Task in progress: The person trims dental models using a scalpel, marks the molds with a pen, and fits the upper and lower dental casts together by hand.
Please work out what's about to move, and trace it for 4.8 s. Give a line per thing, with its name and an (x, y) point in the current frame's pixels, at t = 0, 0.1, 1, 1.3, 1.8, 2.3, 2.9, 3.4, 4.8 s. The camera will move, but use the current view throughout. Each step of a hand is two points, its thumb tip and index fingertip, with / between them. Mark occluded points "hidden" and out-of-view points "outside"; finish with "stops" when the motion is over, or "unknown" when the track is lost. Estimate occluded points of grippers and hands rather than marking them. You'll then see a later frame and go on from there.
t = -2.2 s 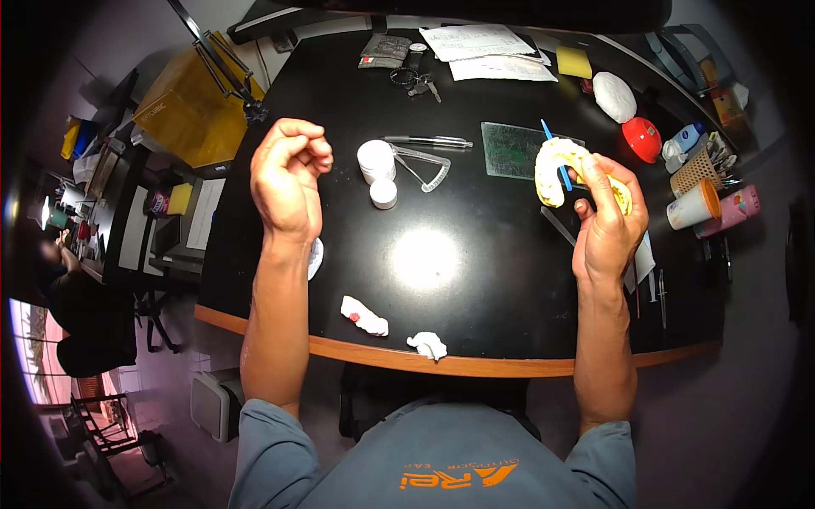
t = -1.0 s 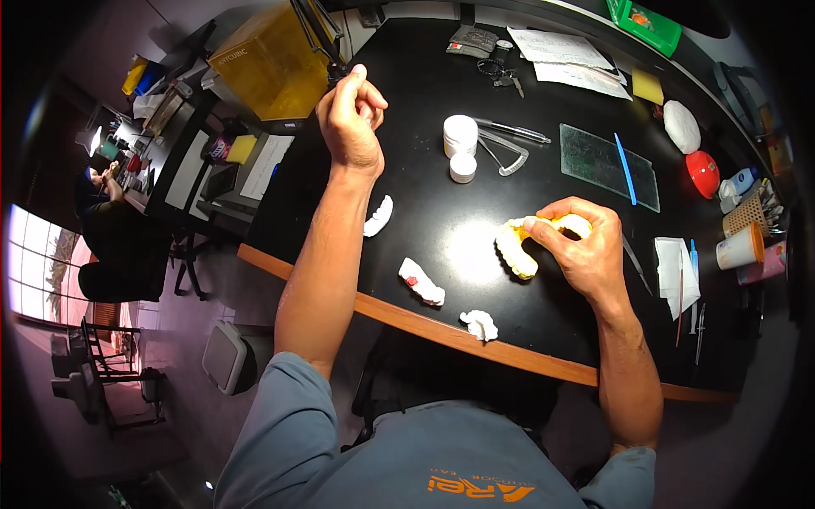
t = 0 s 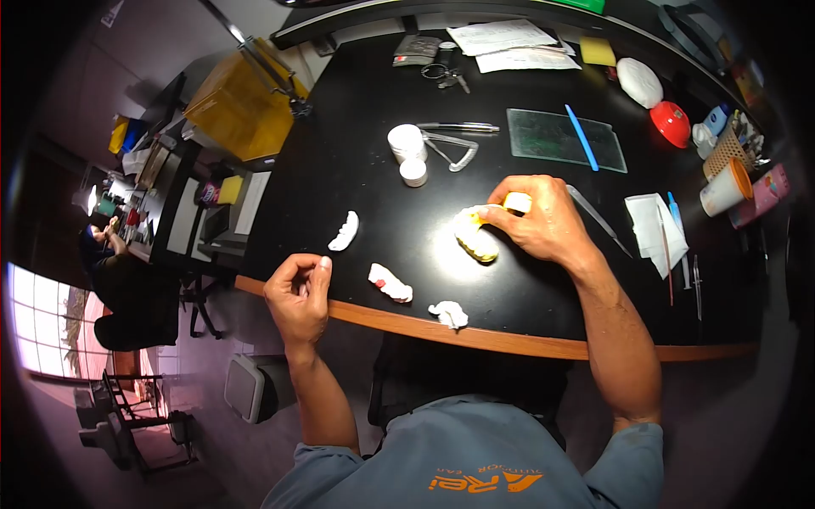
smaller yellow dental cast: (516, 202) (519, 201) (529, 192) (542, 176) (533, 178) (517, 208) (518, 213) stops
white partial dental mold: (345, 232) (345, 232) (466, 183) (467, 176) (459, 165) (405, 120) (417, 140) (443, 150) (469, 177)
metal scalpel: (600, 221) (600, 221) (600, 221) (600, 221) (600, 221) (600, 221) (600, 221) (577, 204) (519, 192)
left hand: (328, 257)/(327, 265) (319, 254)/(315, 257) (441, 188)/(457, 157) (443, 179)/(454, 148) (439, 172)/(445, 143) (390, 134)/(385, 112) (408, 153)/(398, 135) (422, 159)/(420, 136) (450, 182)/(460, 160)
right hand: (486, 211)/(496, 205) (484, 208)/(495, 206) (490, 185)/(480, 176) (512, 168)/(503, 169) (544, 165)/(528, 168) (528, 190)/(521, 196) (521, 202)/(523, 200) (591, 221)/(595, 216) (509, 167)/(522, 168)

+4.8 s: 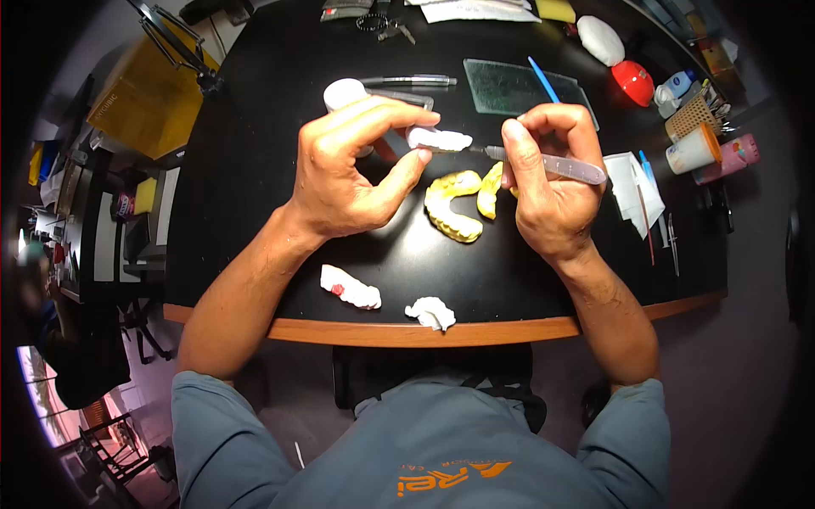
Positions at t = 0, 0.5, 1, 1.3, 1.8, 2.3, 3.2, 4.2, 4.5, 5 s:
white partial dental mold: (439, 140) (439, 153) (440, 163) (441, 164) hidden hidden hidden hidden (450, 177) (467, 166)
metal scalpel: (545, 163) (541, 139) (474, 16) hidden hidden hidden hidden hidden (588, 97) (575, 190)
white paper sheets: (474, 9) (474, 9) (474, 9) outside outside (433, 11) (476, 1) outside outside outside
left hand: (419, 148)/(434, 118) (410, 166)/(430, 133) (417, 173)/(430, 143) (420, 175)/(433, 148) (421, 180)/(431, 150) (425, 185)/(436, 156) (427, 187)/(436, 161) (426, 188)/(434, 156) (440, 184)/(452, 156) (443, 183)/(454, 148)
right hand: (504, 126)/(521, 128) (544, 116)/(505, 101) (486, 28)/(486, 22) (458, 11)/(455, 2) outside (472, 5)/(465, 0) (509, 6)/(504, 4) outside/(490, 6) (581, 43)/(559, 60) (483, 173)/(493, 145)

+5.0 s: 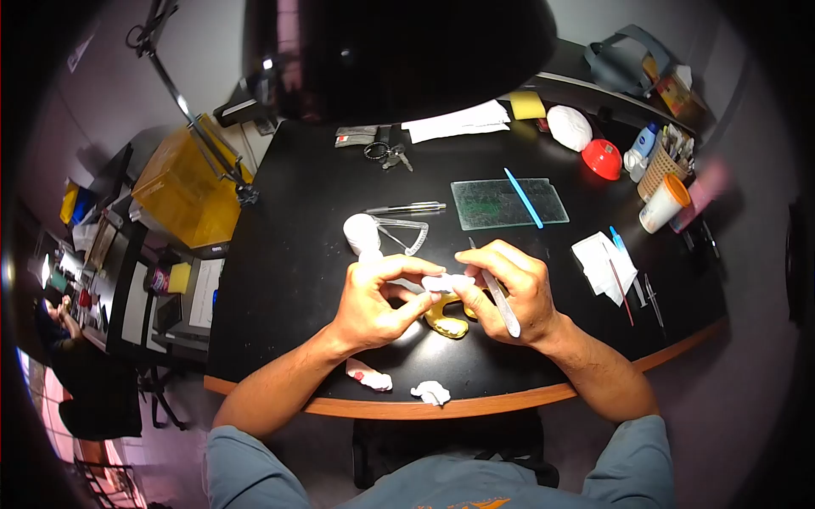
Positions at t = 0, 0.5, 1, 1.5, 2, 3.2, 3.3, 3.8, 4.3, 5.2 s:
white partial dental mold: (447, 282) (441, 275) (436, 280) (441, 275) (450, 265) (440, 278) (441, 277) (440, 277) (439, 273) (435, 278)
metal scalpel: (498, 298) (490, 311) (482, 317) (484, 315) (490, 305) (501, 295) (510, 289) (488, 335) (499, 318) (501, 320)
left hand: (432, 295)/(439, 269) (417, 288)/(420, 264) outside outside (615, 478)/(611, 447) (433, 294)/(436, 264) (429, 287)/(433, 260) (426, 287)/(430, 262) (431, 285)/(423, 254) (430, 294)/(436, 246)
right hand: (458, 287)/(463, 266) (459, 295)/(468, 286) (456, 296)/(464, 290) (456, 290)/(468, 286) (465, 282)/(475, 276) (465, 283)/(465, 270) (486, 268)/(474, 252) (464, 317)/(460, 312) (453, 310)/(461, 286) (452, 310)/(456, 293)

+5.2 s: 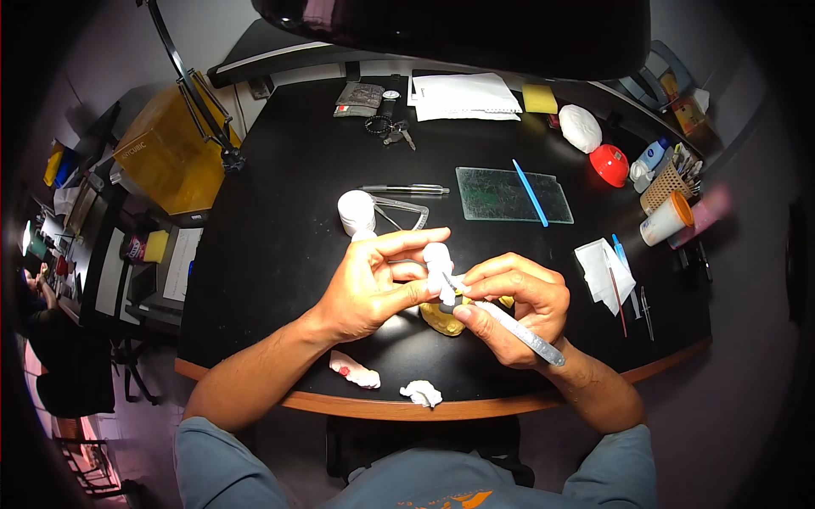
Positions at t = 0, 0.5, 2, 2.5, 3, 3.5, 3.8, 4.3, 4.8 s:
white partial dental mold: (439, 271) (445, 282) (444, 285) (444, 286) (437, 283) (433, 286) stops
metal scalpel: (512, 326) (521, 327) (518, 331) (519, 337) (518, 339) (510, 345) stops
left hand: (434, 289)/(443, 235) (436, 293)/(448, 253) (438, 292)/(453, 255) (438, 294)/(450, 258) (439, 307)/(448, 266) (437, 309)/(446, 269) (430, 310)/(443, 271) (427, 309)/(443, 271) (421, 313)/(443, 274)
right hand: (458, 310)/(465, 292) (474, 299)/(484, 299) (472, 304)/(477, 303) (472, 302)/(480, 304) (473, 310)/(480, 311) (469, 314)/(468, 311) (468, 313)/(467, 310) (467, 317)/(466, 313) (458, 319)/(460, 316)

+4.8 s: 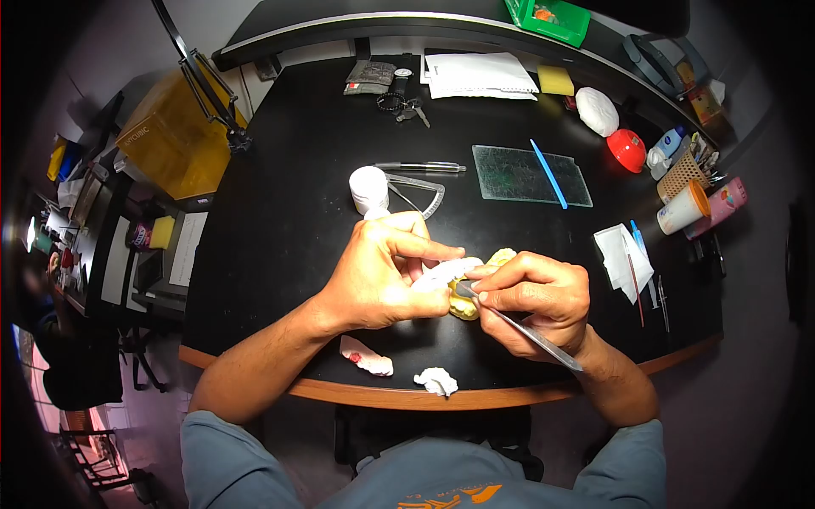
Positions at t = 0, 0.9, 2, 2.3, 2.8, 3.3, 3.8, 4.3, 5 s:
yellow full-arch dental cast: (462, 305) (462, 305) (462, 305) (462, 305) (462, 305) (496, 259) (527, 258) stops
smaller yellow dental cast: (500, 258) (500, 258) (500, 258) (500, 258) (500, 258) (521, 250) (546, 251) (559, 257) (559, 257)
white partial dental mold: (447, 272) (447, 275) (429, 247) (424, 259) (419, 307) (425, 317) (429, 293) (443, 251) (422, 238)
metal scalpel: (528, 331) (531, 331) (567, 313) (557, 319) (535, 259) (527, 267) (561, 262) (609, 256) (484, 323)
left hand: (437, 296)/(462, 255) (437, 299)/(463, 260) (423, 252)/(434, 243) (417, 252)/(426, 256) (413, 291)/(434, 292) (415, 307)/(460, 265) (425, 292)/(451, 273) (441, 263)/(459, 233) (421, 242)/(435, 215)
right hand: (478, 303)/(480, 299) (484, 302)/(483, 299) (513, 271)/(513, 275) (513, 268)/(496, 263) (525, 264)/(528, 258) (502, 275)/(503, 235) (522, 262)/(534, 239) (648, 233)/(554, 238) (460, 323)/(466, 312)

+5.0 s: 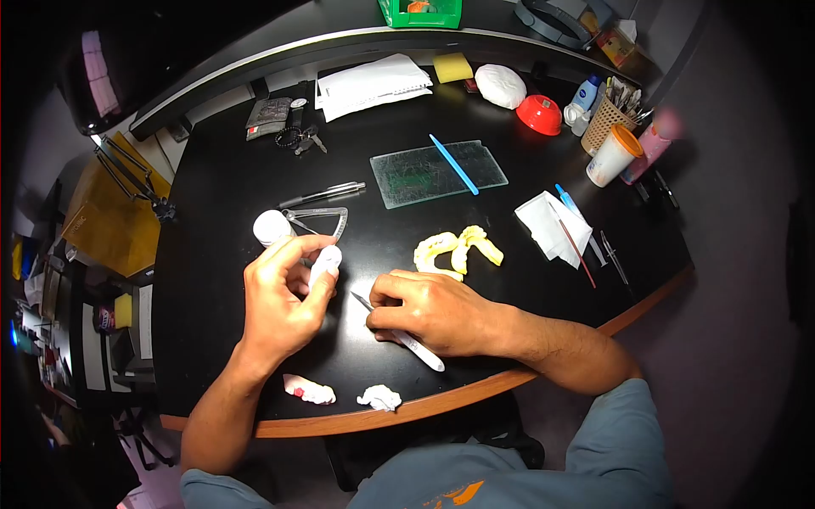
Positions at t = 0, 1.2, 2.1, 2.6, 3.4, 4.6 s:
white partial dental mold: (325, 267) (336, 295) hidden hidden hidden (333, 299)
metal scalpel: (401, 335) (419, 341) (395, 345) stops
white paper sheets: (373, 87) (373, 87) (373, 87) (359, 81) (353, 80) (360, 84)
left hand: (325, 271)/(330, 242) (341, 299)/(342, 273) (346, 297)/(330, 303) (348, 309)/(333, 313) (351, 315)/(335, 316) (251, 230)/(248, 251)
right hand: (384, 338)/(386, 326) (407, 326)/(393, 319) (383, 115)/(380, 106) (382, 97)/(379, 73) (369, 95)/(385, 96) (381, 145)/(374, 138)

